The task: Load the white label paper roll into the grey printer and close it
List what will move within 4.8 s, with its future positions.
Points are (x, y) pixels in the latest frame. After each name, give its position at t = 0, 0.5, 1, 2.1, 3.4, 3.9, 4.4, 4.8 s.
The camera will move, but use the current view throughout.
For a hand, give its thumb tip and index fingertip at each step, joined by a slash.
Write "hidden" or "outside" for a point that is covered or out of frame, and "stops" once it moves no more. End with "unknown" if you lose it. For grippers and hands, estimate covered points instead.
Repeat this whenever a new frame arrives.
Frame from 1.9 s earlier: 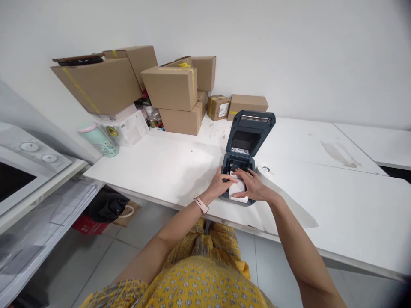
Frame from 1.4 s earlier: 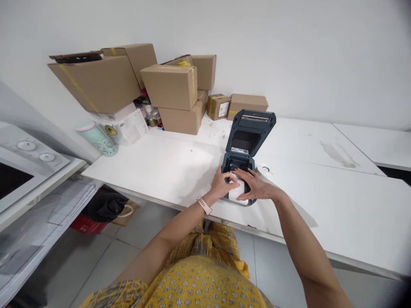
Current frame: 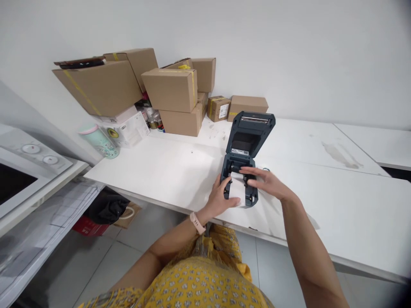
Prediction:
grey label printer: (243, 161) (242, 160) (241, 175) (242, 176) (241, 176) (241, 172) (243, 163) (242, 165)
left hand: (239, 200)/(232, 178) (233, 203)/(236, 204) (232, 206)/(236, 209) (229, 183)/(223, 176) (217, 184)/(218, 178) (221, 161)/(222, 152) (231, 174)/(226, 163) (231, 174)/(227, 166)
right hand: (248, 180)/(242, 168) (270, 103)/(259, 107) (253, 184)/(244, 172) (250, 191)/(261, 181) (245, 190)/(240, 183) (272, 166)/(278, 150) unknown

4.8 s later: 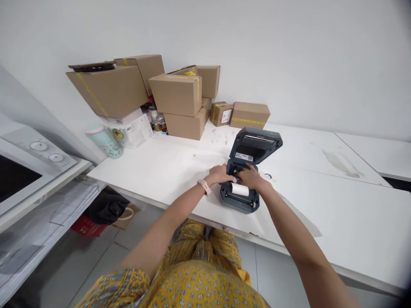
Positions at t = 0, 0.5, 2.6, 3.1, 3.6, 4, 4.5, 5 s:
small white paper roll: (240, 187) (244, 181) (280, 197) (276, 198) stops
large white label roll: (267, 178) (267, 178) (267, 178) (267, 178) (270, 171) (241, 172) (239, 175) (241, 176)
left hand: (233, 179)/(229, 170) (232, 179)/(231, 176) (228, 178)/(233, 161) (229, 178)/(233, 161) (227, 177)/(231, 160) (227, 177)/(230, 162) stops
right hand: (238, 180)/(237, 180) (240, 180)/(239, 180) (272, 199)/(275, 192) (269, 185)/(265, 170) (267, 174)/(264, 158) (239, 180)/(236, 169) (239, 175)/(234, 167) (251, 205)/(242, 187)

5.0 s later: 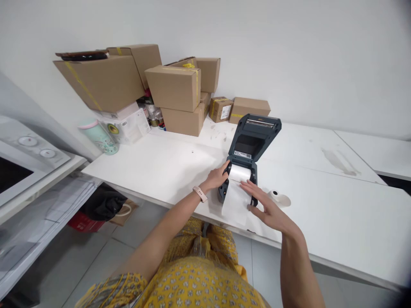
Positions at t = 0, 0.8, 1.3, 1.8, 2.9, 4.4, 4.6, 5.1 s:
left hand: (226, 172)/(228, 160) (225, 173)/(232, 161) (225, 173)/(233, 161) (225, 173)/(232, 161) (226, 173)/(233, 162) (239, 176)/(245, 167) (239, 177)/(242, 169) (239, 180)/(244, 168)
right hand: (249, 203)/(241, 185) (251, 198)/(243, 183) (240, 196)/(230, 185) (244, 200)/(229, 192) (237, 213)/(226, 196) (231, 219)/(227, 197) (230, 219)/(227, 197) (240, 212)/(227, 198)

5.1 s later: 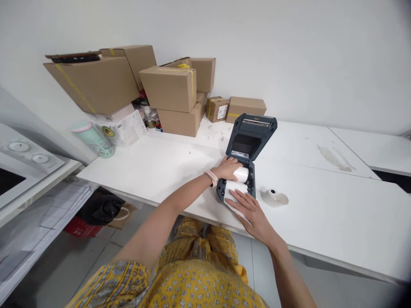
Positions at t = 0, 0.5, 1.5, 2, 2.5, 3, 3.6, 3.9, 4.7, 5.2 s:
grey label printer: (240, 160) (240, 160) (241, 179) stops
left hand: (237, 180)/(241, 168) (250, 149)/(249, 148) (233, 198)/(240, 186) (226, 199)/(235, 191) (225, 198)/(234, 194) (225, 206)/(222, 213) (219, 205)/(218, 209) (211, 192)/(213, 191) (222, 198)/(216, 182) (221, 196)/(218, 182)
right hand: (238, 213)/(226, 199) (232, 224)/(226, 202) (237, 226)/(228, 215) (258, 192)/(264, 183) (249, 188)/(260, 182) (249, 190)/(250, 179) (245, 193)/(240, 186) (245, 191)/(240, 186) (256, 201)/(261, 188) (256, 203)/(260, 190)

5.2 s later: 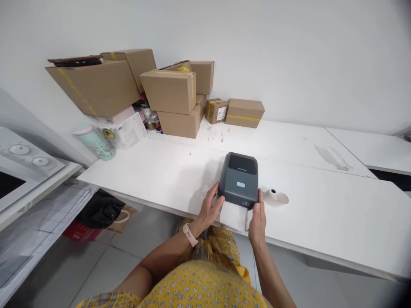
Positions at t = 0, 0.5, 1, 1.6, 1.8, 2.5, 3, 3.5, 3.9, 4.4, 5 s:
grey label printer: (240, 181) (243, 177) (241, 164) stops
small white paper roll: (272, 195) (272, 195) (272, 195) (272, 195) (272, 195) (272, 195) (272, 195) (272, 195) (274, 194) (244, 180) (242, 182)
large white label roll: hidden hidden (238, 174) (238, 173) (237, 173) (280, 155) (267, 167) stops
left hand: (223, 196)/(219, 183) (221, 177)/(223, 167) (224, 176)/(222, 170) (226, 176)/(224, 171) (226, 176)/(224, 172) (224, 176)/(224, 175) (224, 176)/(224, 175) (224, 176)/(224, 175) (224, 176)/(225, 175) (226, 176)/(225, 172) (226, 175)/(227, 167)
right hand: (257, 203)/(261, 190) (266, 182)/(272, 166) (272, 120)/(275, 118) (235, 178)/(233, 165) (234, 182)/(230, 165) (274, 163)/(275, 143) (262, 166)/(268, 158) (277, 187)/(271, 182) (272, 197)/(266, 192) (243, 180)/(240, 177) (241, 181)/(232, 178)

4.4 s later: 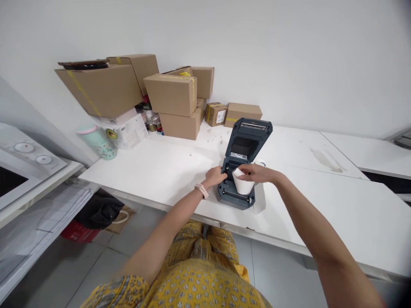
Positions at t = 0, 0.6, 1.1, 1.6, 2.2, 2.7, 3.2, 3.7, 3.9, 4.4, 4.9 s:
small white paper roll: (242, 178) (240, 181) (241, 182) (238, 186) (238, 186) (238, 186) (237, 187) (237, 188) (237, 188) (237, 184) (238, 180)
left hand: (225, 176)/(224, 173) (225, 174)/(226, 167) (226, 176)/(233, 181) (223, 186)/(230, 193) (221, 187)/(230, 195) (220, 187)/(229, 194) (220, 187)/(229, 195) (222, 191)/(231, 197) (221, 193)/(230, 198) (226, 198)/(231, 200) (234, 206)/(244, 192)
right hand: (242, 179)/(239, 176) (240, 181)/(231, 178) (241, 181)/(235, 181) (237, 183)/(234, 183) (233, 183)/(235, 183) (233, 187)/(236, 183) (231, 187)/(234, 183) (233, 189)/(234, 185) (233, 191)/(234, 186) (246, 192)/(233, 182) (239, 179)/(235, 180)

